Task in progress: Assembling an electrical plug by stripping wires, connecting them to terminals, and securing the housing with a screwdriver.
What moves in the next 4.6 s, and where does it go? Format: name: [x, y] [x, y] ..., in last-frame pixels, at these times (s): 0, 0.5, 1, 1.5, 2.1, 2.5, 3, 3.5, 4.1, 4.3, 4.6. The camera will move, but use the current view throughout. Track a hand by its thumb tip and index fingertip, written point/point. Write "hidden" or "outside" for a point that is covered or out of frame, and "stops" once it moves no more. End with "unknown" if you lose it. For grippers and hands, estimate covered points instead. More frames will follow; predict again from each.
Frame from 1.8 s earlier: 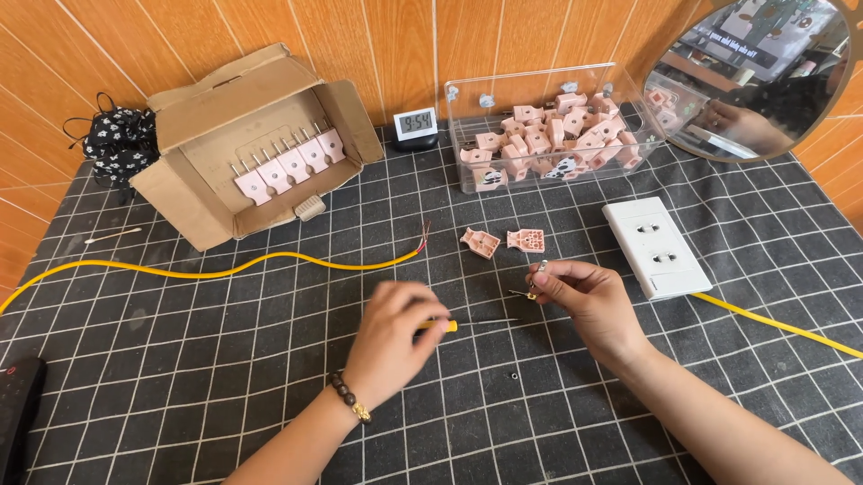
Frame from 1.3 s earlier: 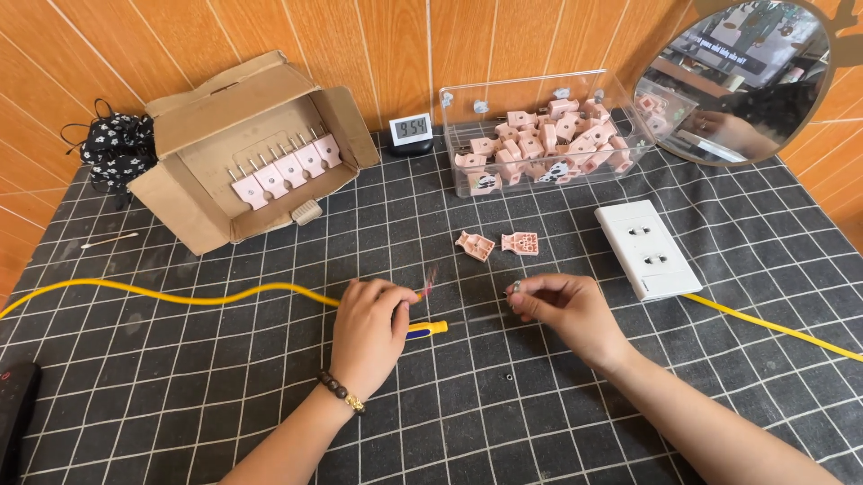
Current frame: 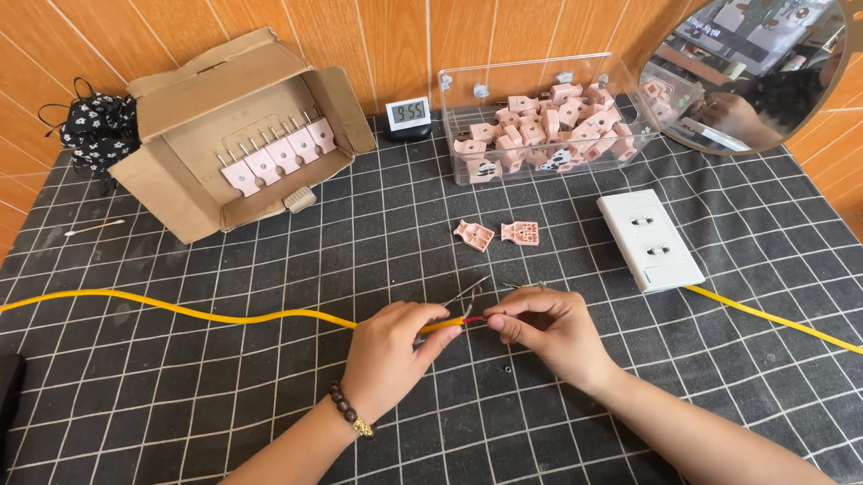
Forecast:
yellow cable with stripped wire ends: [245, 319] [247, 320] [246, 319] [241, 310] [261, 316] [261, 316] [263, 320] [263, 326] [257, 329] [260, 332] [262, 335]
yellow and blue screwdriver: [446, 304] [446, 304] [446, 304] [446, 304] [446, 304] [446, 304] [446, 304] [446, 304] [416, 287] [416, 280] [422, 275]
metal plug prong: hidden hidden hidden [502, 310] [508, 301] [504, 313] [504, 314] [498, 323] [488, 336] stops
left hand: [458, 331]/[446, 319] [462, 333]/[448, 324] [457, 333]/[449, 319] [442, 316]/[439, 308] [461, 344]/[478, 329] [459, 347]/[477, 333] [461, 351]/[478, 338] [466, 346]/[471, 335] [398, 297]/[412, 272] [393, 295]/[402, 271] [395, 282]/[405, 267]
right hand: [492, 326]/[486, 317] [504, 325]/[494, 333] [517, 315]/[504, 307] [507, 321]/[501, 306] [512, 304]/[505, 302] [508, 316]/[501, 314] [510, 315]/[503, 313] [501, 317]/[491, 323] [486, 339]/[479, 333] [486, 339]/[479, 333] [489, 332]/[482, 329]

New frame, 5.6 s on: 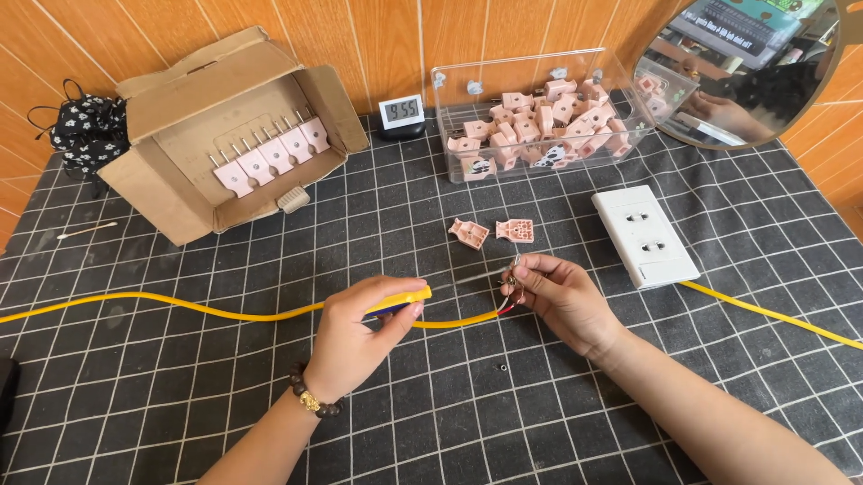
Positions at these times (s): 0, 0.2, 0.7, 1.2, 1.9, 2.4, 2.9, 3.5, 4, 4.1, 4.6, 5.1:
yellow and blue screwdriver: [426, 292] [425, 297] [423, 293] [418, 300] [428, 306] [429, 306] [428, 306] [425, 296] [403, 295] stops
metal plug prong: [515, 272] [512, 273] [512, 272] [513, 277] [510, 283] [507, 282] [506, 283] [508, 283] [506, 291] [509, 288] [500, 285] [485, 261]
left hand: [418, 307]/[427, 282] [420, 309]/[424, 292] [418, 307]/[426, 283] [412, 302]/[417, 297] [425, 314]/[431, 305] [420, 316]/[428, 296] [417, 310]/[424, 295] [415, 302]/[427, 290] [457, 353]/[462, 332] [455, 350]/[463, 332] [451, 343]/[457, 327] [441, 327]/[448, 313]
right hand: [514, 267]/[507, 268] [511, 270]/[505, 271] [515, 269]/[508, 269] [512, 275]/[508, 274] [513, 282]/[509, 281] [511, 283]/[508, 282] [509, 284]/[507, 284] [508, 281]/[504, 278] [509, 290]/[505, 290] [512, 288]/[507, 287] [502, 298]/[497, 304] [509, 292]/[500, 294]

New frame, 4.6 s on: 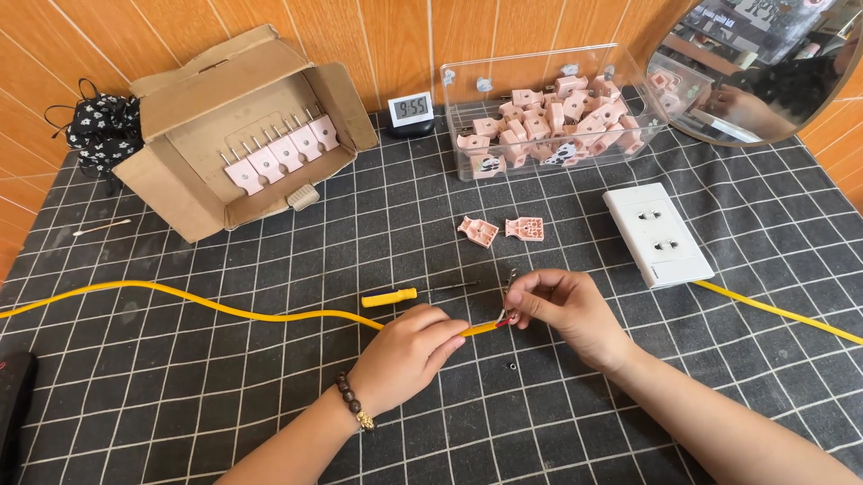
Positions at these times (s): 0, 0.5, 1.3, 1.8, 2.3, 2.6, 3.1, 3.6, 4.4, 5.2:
metal plug prong: [510, 283] [494, 259] [495, 265] [484, 252] [489, 257] [493, 260] stops
left hand: [460, 341]/[466, 326] [449, 325]/[457, 311] [442, 318]/[453, 303] [443, 320]/[451, 304] [446, 323]/[456, 308] [448, 327]/[459, 312] [457, 333]/[464, 320] [460, 336]/[467, 323] [459, 336]/[467, 325] [455, 329]/[460, 317]
right hand: [511, 297]/[507, 302] [519, 290]/[509, 292] [516, 299]/[505, 305] [546, 260]/[536, 252] [527, 287]/[522, 280] [521, 287]/[519, 277] [520, 285]/[516, 283] [522, 287]/[516, 282] [522, 288]/[515, 283] [524, 291]/[516, 289]

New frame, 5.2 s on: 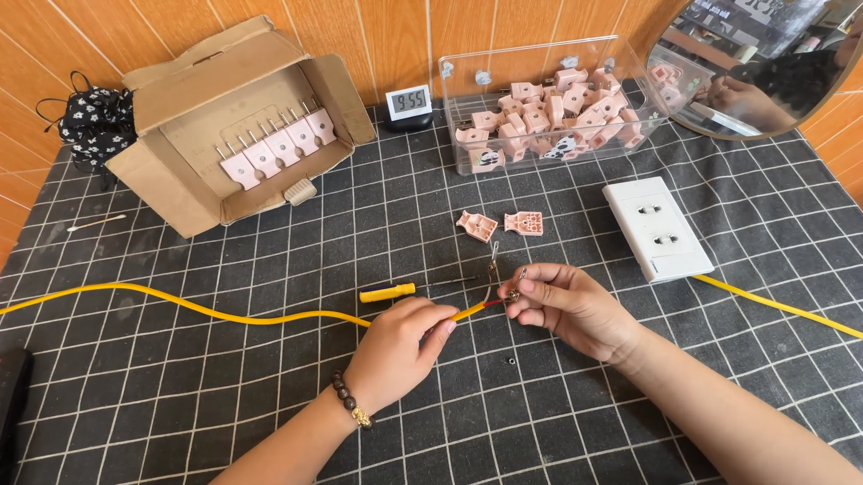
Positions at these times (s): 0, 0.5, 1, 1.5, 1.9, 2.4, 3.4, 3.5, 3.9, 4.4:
yellow cable with stripped wire ends: [262, 322] [255, 314] [254, 309] stops
yellow and blue screwdriver: [410, 288] [410, 288] [415, 277] [427, 298] [431, 298] [433, 300] [440, 300] [439, 301] [436, 302] [432, 301]
left hand: [453, 325]/[459, 313] [400, 299]/[414, 280] [414, 289]/[404, 279] [421, 300]/[420, 297] [422, 300]/[431, 293] [418, 301]/[430, 289] [428, 309]/[440, 306] [436, 318]/[440, 304] [433, 310]/[441, 300] [429, 311]/[434, 286]

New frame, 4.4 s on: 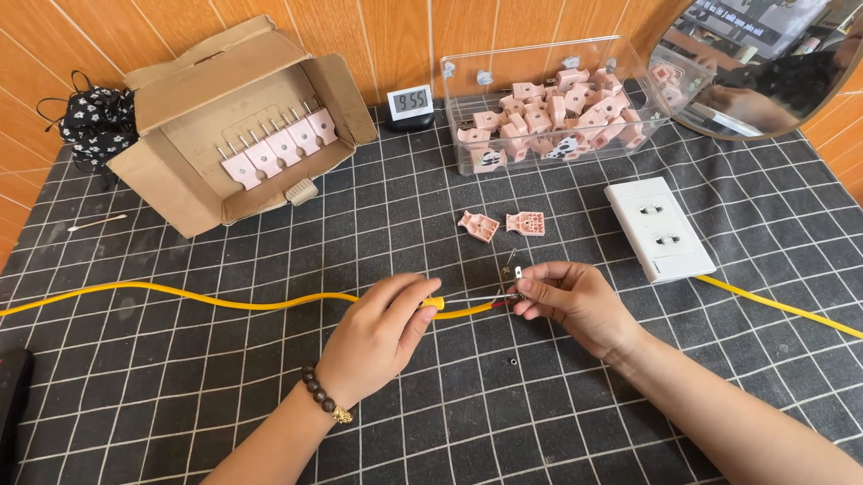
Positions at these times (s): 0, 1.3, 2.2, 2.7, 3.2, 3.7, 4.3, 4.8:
yellow cable with stripped wire ends: [260, 307] [252, 308] [235, 305] [241, 306] [253, 316] [266, 327] [268, 340] [265, 343]
yellow and blue screwdriver: [437, 303] [388, 264] stops
metal plug prong: [508, 263] [501, 253] [446, 217] [452, 221] [467, 235] [479, 250] [508, 269] [506, 273]
metal plug prong: [518, 283] [523, 278] [455, 236] [460, 239] [474, 254] [486, 269] [516, 276] [514, 274]
pink plug housing half with ribbed interior: [527, 224] [527, 224] [523, 223] [533, 257] [524, 261] [523, 273] [519, 285] [511, 289]
left hand: [432, 312]/[437, 287] [449, 325]/[456, 304] [417, 299]/[421, 290] [428, 303]/[435, 293] [444, 321]/[449, 310] [456, 336]/[467, 315] [454, 335]/[472, 311] [448, 330]/[465, 308]
right hand: [522, 285]/[515, 282] [522, 290]/[518, 280] [517, 287]/[527, 232] [530, 270]/[551, 235] [525, 278]/[528, 241] [515, 283]/[507, 262] [507, 294]/[494, 286] [507, 303]/[493, 288]

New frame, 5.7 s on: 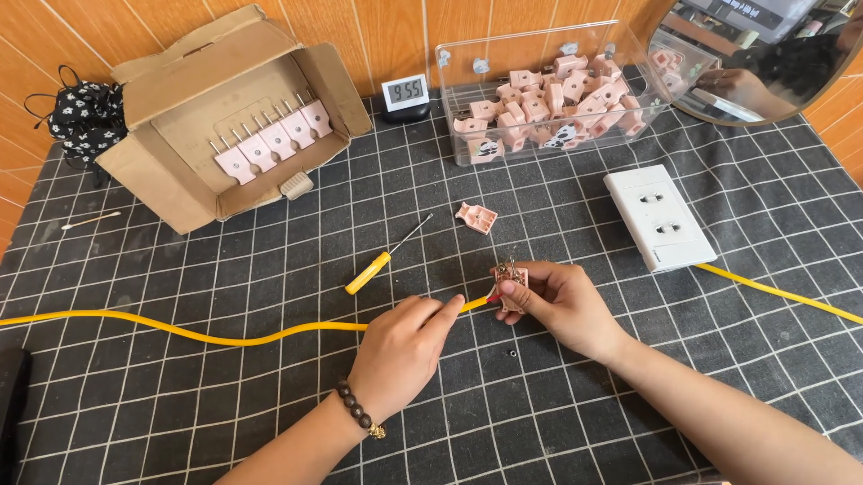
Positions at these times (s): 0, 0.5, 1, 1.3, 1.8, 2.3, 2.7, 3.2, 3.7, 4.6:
yellow cable with stripped wire ends: [263, 339] [271, 351] [268, 345] [260, 357] [258, 357] [261, 356] [262, 356] [267, 365] [263, 368] [255, 334]
metal plug prong: [503, 272] [504, 263] [481, 294] [464, 317] [469, 319] [471, 323] [469, 323] [469, 317] [471, 318] [495, 278]
metal plug prong: [514, 271] [524, 263] [501, 288] [485, 311] [484, 315] [482, 321] [480, 320] [483, 315] [484, 315] [507, 279]
pink plug housing half with ribbed interior: [511, 286] [509, 278] [493, 306] [482, 336] [479, 340] [478, 343] [478, 343] [483, 341] [484, 341] [495, 301]
pink plug housing cover half: [477, 217] [477, 217] [477, 217] [477, 217] [477, 217] [477, 217] [477, 217] [477, 217] [473, 242] [463, 298]
left hand: [444, 320]/[460, 299] [448, 338]/[478, 313] [466, 328]/[465, 296] [468, 327]/[477, 315] [469, 328]/[473, 321] [473, 332]/[472, 325] [469, 321]/[475, 316] [466, 273]/[475, 266] [457, 279]/[459, 272] [458, 323]/[466, 282]
right hand: [502, 288]/[491, 294] [514, 270]/[490, 263] [489, 306]/[473, 310] [478, 332]/[462, 348] [475, 338]/[462, 352] [465, 345]/[453, 342] [460, 347]/[454, 352] [467, 341]/[465, 354] [470, 343]/[462, 348] [488, 291]/[472, 303]

